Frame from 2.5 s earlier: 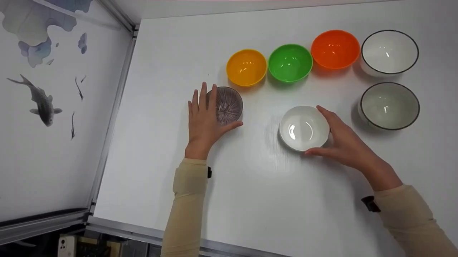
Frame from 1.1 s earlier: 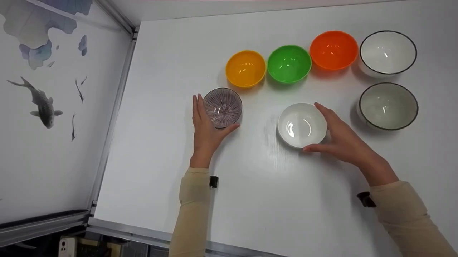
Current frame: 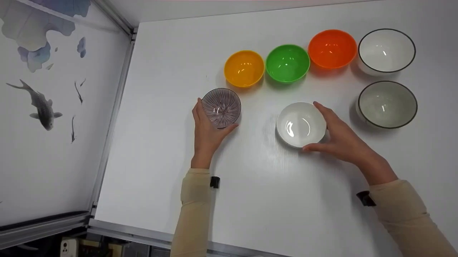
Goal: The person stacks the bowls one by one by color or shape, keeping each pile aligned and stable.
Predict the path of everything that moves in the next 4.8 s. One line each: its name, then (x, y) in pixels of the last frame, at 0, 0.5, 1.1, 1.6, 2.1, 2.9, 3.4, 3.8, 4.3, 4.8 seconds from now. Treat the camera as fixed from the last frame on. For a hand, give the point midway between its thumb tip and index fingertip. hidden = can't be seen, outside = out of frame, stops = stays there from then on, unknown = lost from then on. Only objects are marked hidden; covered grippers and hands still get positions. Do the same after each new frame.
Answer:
purple striped bowl: (221, 108) (221, 108) (221, 108) (221, 109) hidden hidden (230, 108) (239, 106) (251, 103) (268, 102)

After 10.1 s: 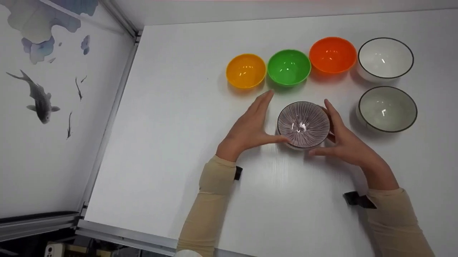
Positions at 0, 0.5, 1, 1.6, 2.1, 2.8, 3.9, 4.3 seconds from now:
left hand: (284, 116) (247, 83) (242, 79) (244, 77) (245, 76) (245, 78) (244, 81) (245, 84)

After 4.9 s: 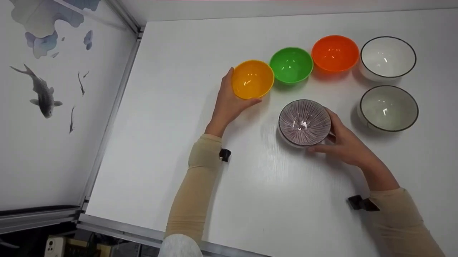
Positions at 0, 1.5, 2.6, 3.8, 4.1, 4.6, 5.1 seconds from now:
yellow plastic bowl: (253, 80) (262, 90) (271, 89) (287, 94) (290, 98) (298, 104) (301, 109)
left hand: (250, 85) (259, 95) (267, 94) (282, 98) (285, 102) (291, 107) (295, 112)

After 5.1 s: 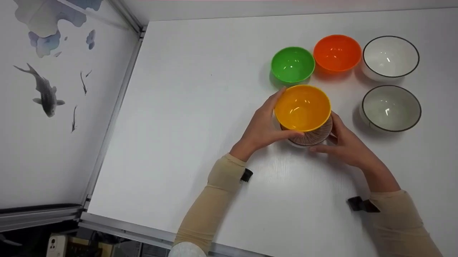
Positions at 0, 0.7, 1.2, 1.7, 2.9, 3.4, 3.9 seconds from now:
yellow plastic bowl: (303, 109) (306, 115) (308, 118) stops
left hand: (296, 111) (301, 117) (303, 120) stops

